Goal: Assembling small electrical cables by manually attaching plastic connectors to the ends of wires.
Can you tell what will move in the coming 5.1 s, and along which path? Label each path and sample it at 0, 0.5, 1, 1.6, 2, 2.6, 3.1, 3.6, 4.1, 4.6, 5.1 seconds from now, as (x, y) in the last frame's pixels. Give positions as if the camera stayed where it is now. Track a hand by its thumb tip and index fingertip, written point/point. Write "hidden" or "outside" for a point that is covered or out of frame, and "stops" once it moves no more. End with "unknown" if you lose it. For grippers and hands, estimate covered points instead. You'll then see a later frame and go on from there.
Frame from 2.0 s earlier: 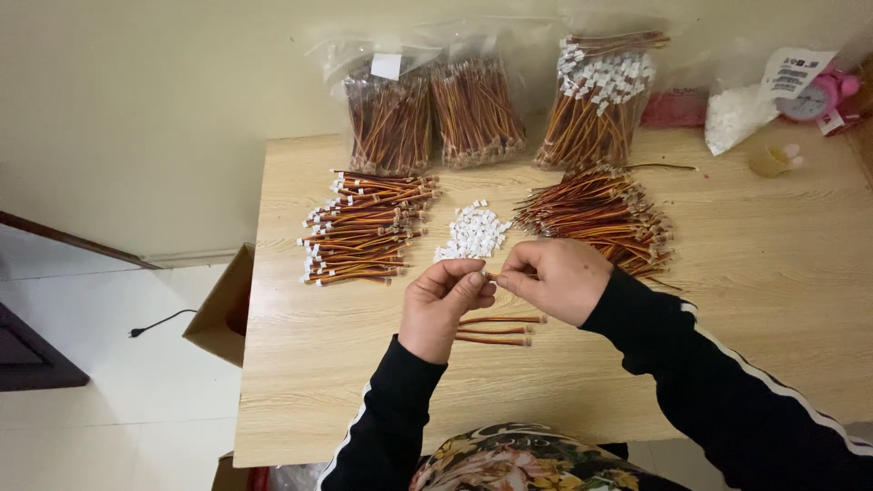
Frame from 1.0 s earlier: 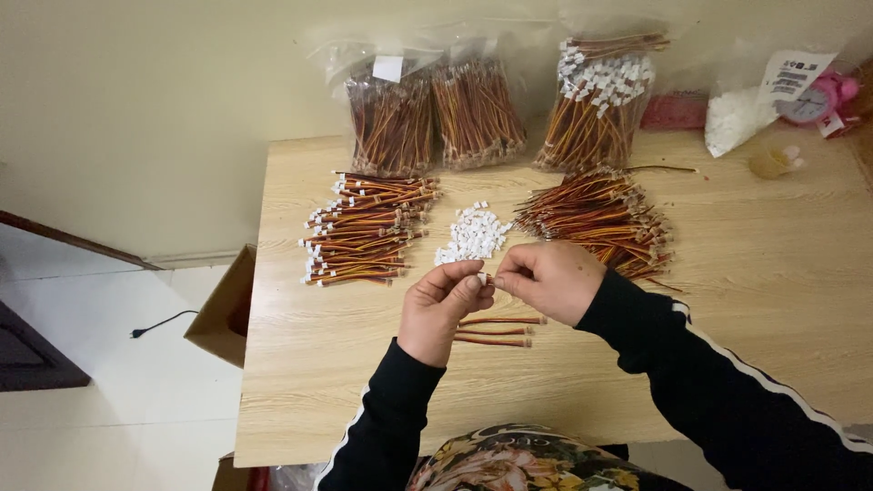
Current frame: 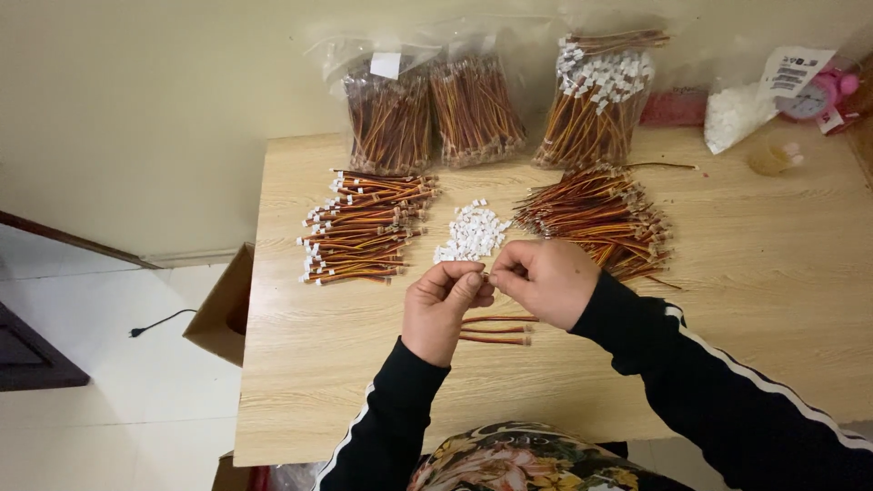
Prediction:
red, orange and brown cable: (490, 277) (488, 285) (488, 307) (493, 318) stops
small white plastic connector: (484, 277) (482, 283) (459, 306) (440, 324) stops
red, orange and brown cable: hidden hidden hidden hidden hidden hidden (631, 178) (535, 241) (526, 243) (537, 242) (524, 256)
left hand: (476, 275)/(480, 267) (472, 282)/(478, 276) (469, 291)/(471, 287) (435, 314)/(431, 303) (440, 314)/(438, 306) (447, 314)/(447, 305) (474, 275)/(466, 253) (528, 246)/(531, 225) (523, 246)/(528, 244) (480, 267)/(481, 270) (485, 271)/(485, 275)
right hand: (493, 282)/(497, 280) (490, 287)/(498, 290) (490, 293)/(495, 298) (647, 232)/(637, 235) (624, 210)/(622, 206) (618, 208)/(623, 207) (658, 175)/(653, 168) (538, 246)/(525, 214) (525, 243)/(533, 242) (605, 203)/(603, 217) (555, 234)/(552, 220)

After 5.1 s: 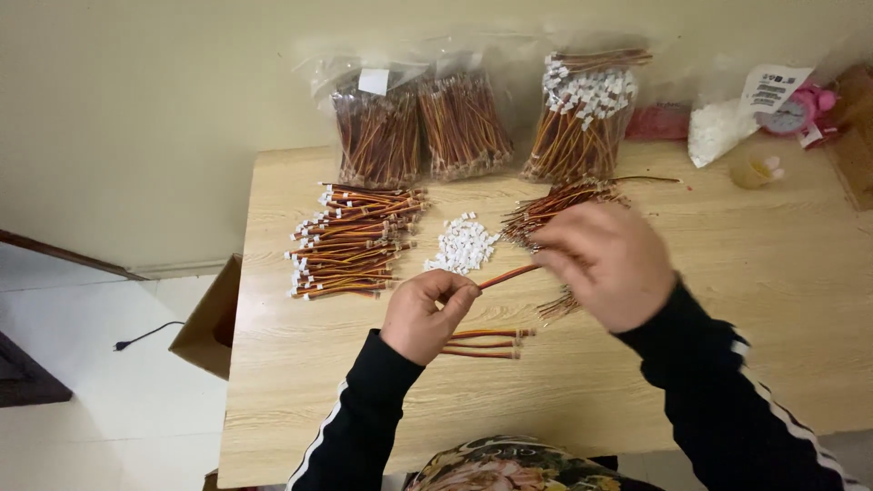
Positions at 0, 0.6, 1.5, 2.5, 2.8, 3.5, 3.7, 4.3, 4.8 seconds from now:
red, orange and brown cable: (511, 274) (493, 290) (488, 287) (486, 284) (487, 288) (497, 300) stops
left hand: (473, 289)/(474, 292) (480, 293)/(477, 296) (455, 277)/(470, 282) (463, 294)/(471, 272) (469, 305)/(474, 275) (408, 300)/(408, 289) (417, 295)/(414, 285) (433, 290)/(422, 278) (430, 286)/(423, 285)
right hand: (541, 253)/(539, 240) (497, 292)/(506, 290) (497, 288)/(498, 291) (499, 287)/(498, 291) (495, 289)/(494, 292) (505, 300)/(506, 304) (505, 305)/(506, 310) (510, 296)/(511, 301) (507, 300)/(510, 304)

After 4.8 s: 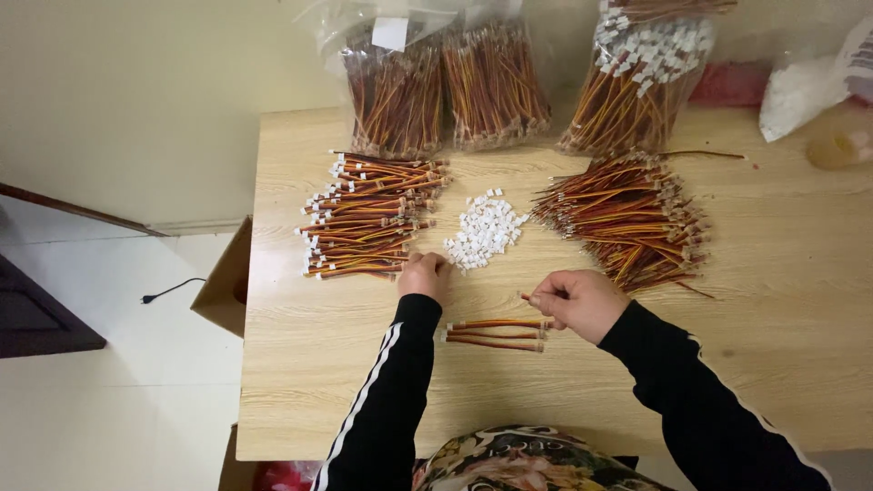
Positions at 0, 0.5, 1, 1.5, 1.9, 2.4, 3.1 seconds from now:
red, orange and brown cable: (529, 299) (505, 299) (497, 311) (500, 306) (504, 303) (500, 311) (496, 315)
left hand: (450, 266)/(442, 264) (456, 287)/(467, 277) (460, 303)/(469, 298) (480, 325)/(483, 299) (480, 316)/(477, 282) (461, 298)/(473, 279) (466, 302)/(477, 292)
right hand: (536, 299)/(539, 302) (514, 303)/(515, 304) (509, 315)/(509, 318) (511, 309)/(512, 312) (515, 307)/(515, 309) (514, 315)/(515, 317) (507, 315)/(509, 320)

